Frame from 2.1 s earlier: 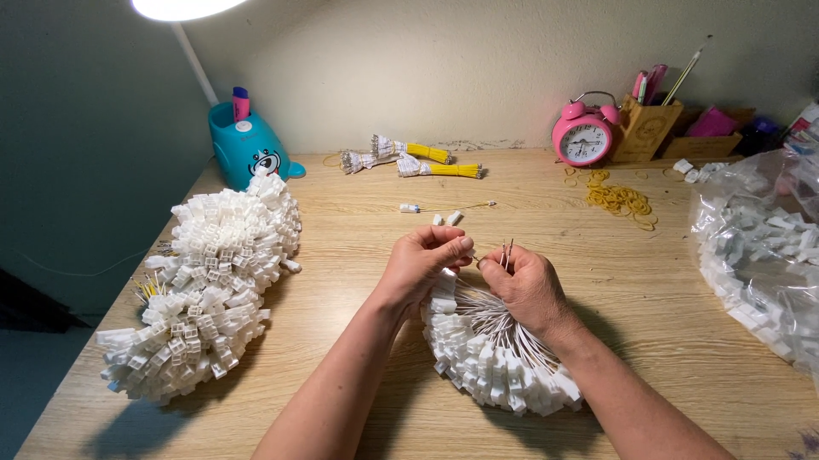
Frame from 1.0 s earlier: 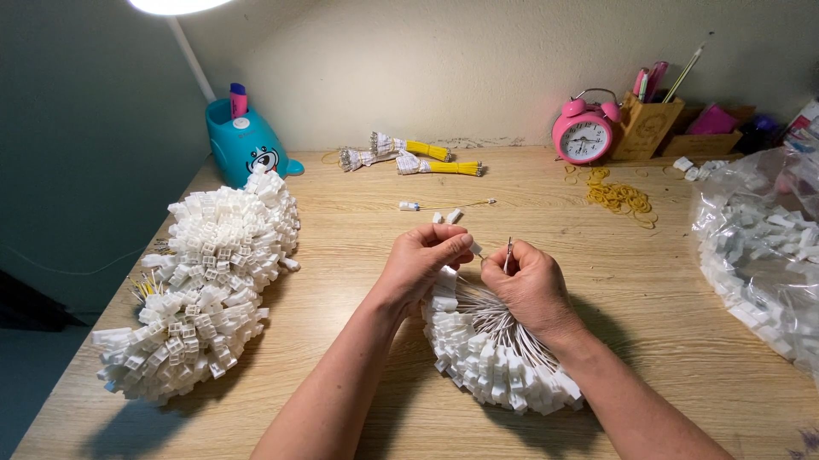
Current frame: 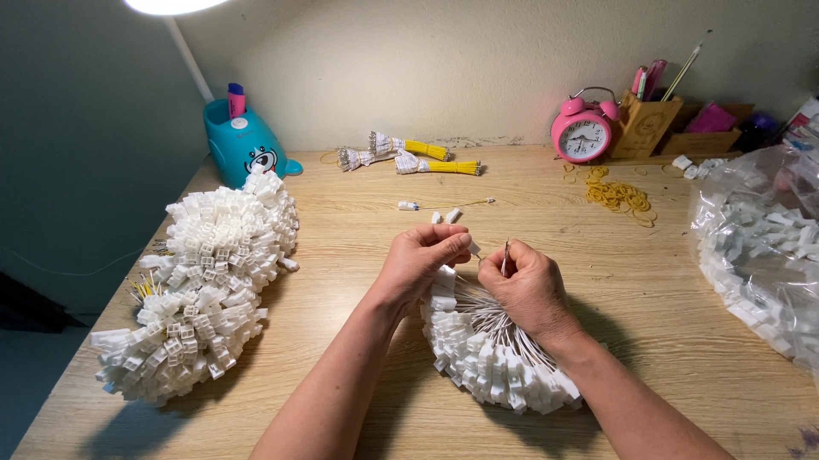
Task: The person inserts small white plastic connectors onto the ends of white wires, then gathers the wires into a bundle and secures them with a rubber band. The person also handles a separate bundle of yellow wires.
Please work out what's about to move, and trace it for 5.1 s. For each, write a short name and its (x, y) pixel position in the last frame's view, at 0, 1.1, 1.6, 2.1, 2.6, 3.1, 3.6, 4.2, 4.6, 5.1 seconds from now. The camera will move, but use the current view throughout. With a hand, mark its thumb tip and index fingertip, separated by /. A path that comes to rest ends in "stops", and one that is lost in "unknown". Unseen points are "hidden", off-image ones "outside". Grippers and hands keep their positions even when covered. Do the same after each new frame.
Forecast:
small white plastic connector: hidden (450, 228) (450, 228) (450, 228) (450, 228) (455, 212) (432, 215) (450, 229) (457, 236) (458, 237)
left hand: (474, 237)/(466, 230) (476, 247)/(469, 243) (464, 260)/(474, 253) (475, 250)/(473, 250) (431, 222)/(432, 213) (452, 227)/(455, 229) (427, 212)/(433, 199) (451, 223)/(454, 213) (453, 234)/(457, 222) (454, 236)/(460, 224)
right hand: (488, 265)/(492, 269) (487, 268)/(488, 272) (474, 264)/(473, 273) (477, 264)/(476, 265) (477, 267)/(480, 269) stops

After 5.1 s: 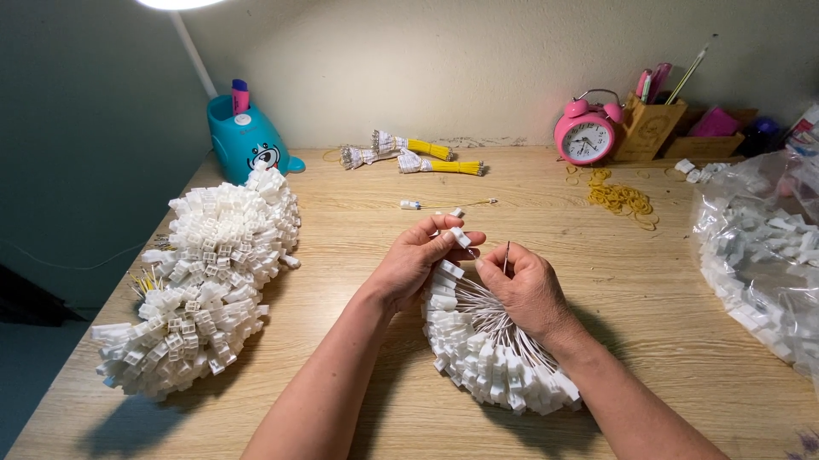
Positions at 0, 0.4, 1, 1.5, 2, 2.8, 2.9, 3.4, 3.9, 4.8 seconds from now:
small white plastic connector: (461, 236) (465, 241) (475, 251) (476, 255) (470, 252) (471, 255) (461, 259) hidden hidden hidden
left hand: (456, 236)/(462, 224) (459, 239)/(465, 227) (475, 242)/(476, 230) (475, 250)/(477, 234) (470, 246)/(471, 232) (473, 250)/(471, 239) (465, 251)/(464, 243) (488, 246)/(485, 226) (478, 240)/(475, 246) (447, 209)/(449, 211)

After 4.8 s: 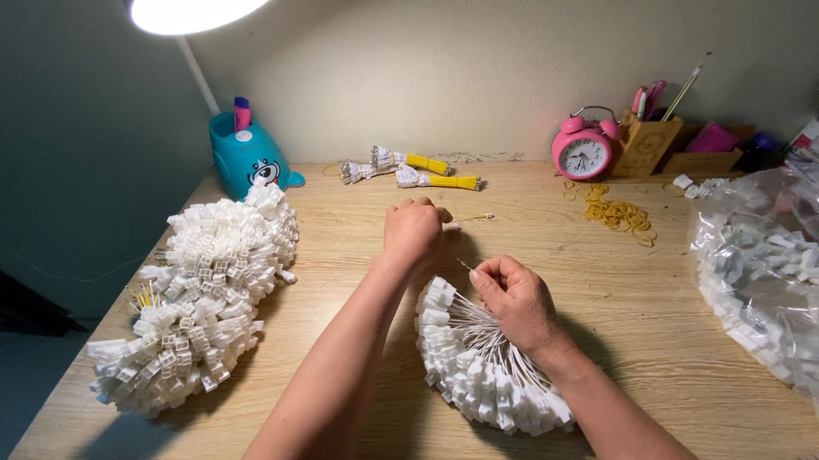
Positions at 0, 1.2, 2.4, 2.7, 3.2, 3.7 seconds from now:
small white plastic connector: hidden (452, 258) (466, 266) (467, 267) (465, 270) hidden
left hand: (443, 224)/(445, 226) (446, 258)/(448, 242) (460, 263)/(462, 251) (462, 264)/(464, 252) (462, 268)/(464, 254) (394, 265)/(404, 249)
right hand: (474, 273)/(475, 278) (477, 276)/(477, 278) (477, 279)/(475, 282) (479, 279)/(478, 283) (475, 280)/(473, 281) (454, 256)/(437, 240)

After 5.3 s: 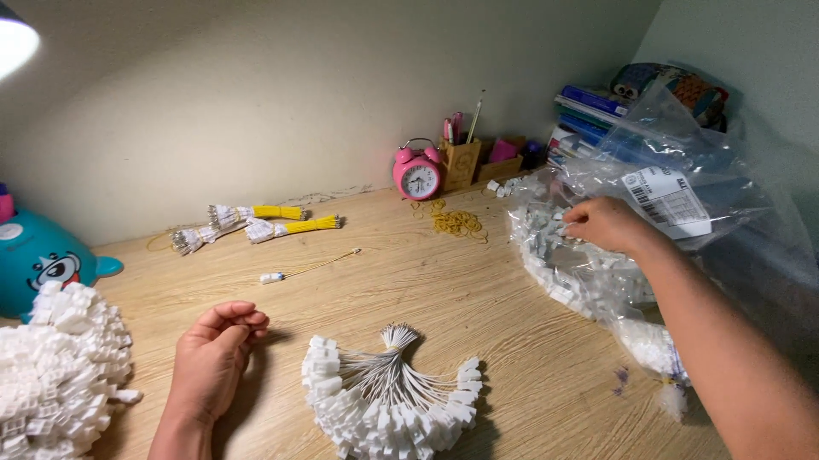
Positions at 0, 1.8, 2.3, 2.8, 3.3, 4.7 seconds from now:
white wire bundle with connectors: (390, 399) (390, 399) (403, 399) (401, 394) (362, 350) (293, 347)
left hand: (251, 324)/(249, 309) (328, 362)/(312, 324) outside/(317, 373) outside/(319, 371) (313, 430)/(228, 355) (328, 328)/(345, 316)
right hand: (567, 228)/(566, 219) (618, 357)/(598, 335) (422, 358)/(384, 330) (408, 357)/(379, 344) (397, 323)/(387, 307) (350, 346)/(348, 344)

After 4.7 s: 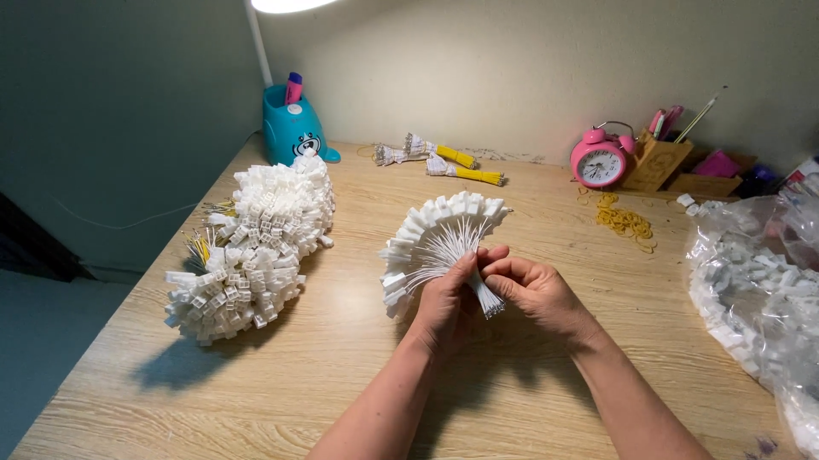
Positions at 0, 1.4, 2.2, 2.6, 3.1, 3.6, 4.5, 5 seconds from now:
white wire bundle with connectors: (442, 253) (424, 246) (404, 254) (392, 260) stops
yellow rubber band: (480, 286) (469, 275) (476, 280) (462, 278) (466, 274) (485, 250) hidden hidden
left hand: (471, 252)/(487, 249) (450, 244)/(466, 243) (438, 245)/(450, 250) (421, 245)/(443, 249) (416, 245)/(431, 243) (420, 245)/(432, 246) (414, 245)/(437, 239) (419, 247)/(447, 240)
right hand: (483, 273)/(481, 271) (477, 270)/(472, 272) (484, 278)/(481, 281) (464, 290)/(466, 291) (468, 284)/(465, 278) (492, 242)/(486, 249) (465, 279)/(474, 284) (487, 254)/(491, 258)

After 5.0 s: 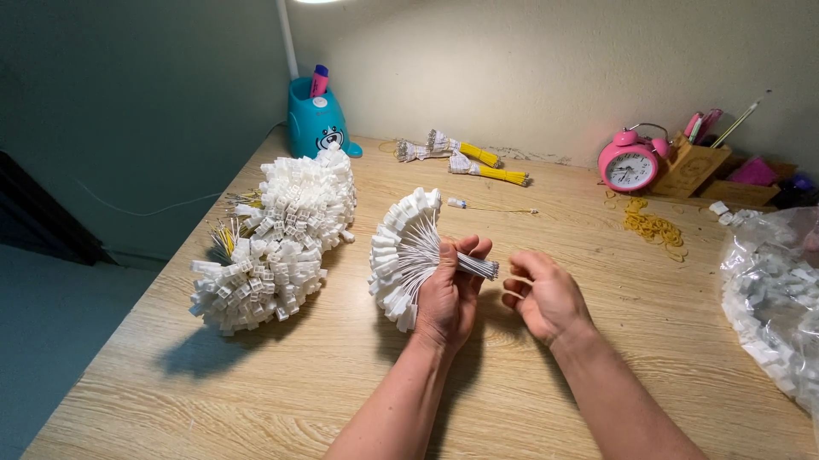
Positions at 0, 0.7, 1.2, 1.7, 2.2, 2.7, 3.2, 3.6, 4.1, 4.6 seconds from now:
white wire bundle with connectors: (415, 257) (417, 263) (422, 264) (461, 291) (459, 319) (458, 335) (459, 340) (450, 350) (445, 350) (452, 354)
left hand: (442, 245)/(470, 240) (445, 250)/(472, 245) (453, 253)/(482, 250) (500, 283)/(511, 274) (509, 319)/(513, 310) (530, 357)/(519, 328) (539, 356)/(518, 323) (536, 365)/(510, 328) (534, 374)/(506, 351) outside
right hand: (510, 256)/(514, 259) (609, 253)/(614, 256) (585, 235)/(587, 230) (466, 273)/(490, 292) (464, 337)/(491, 325) (473, 353)/(500, 343) (475, 364)/(488, 361) (472, 373)/(509, 359) (469, 370)/(493, 366) (471, 379)/(479, 374)

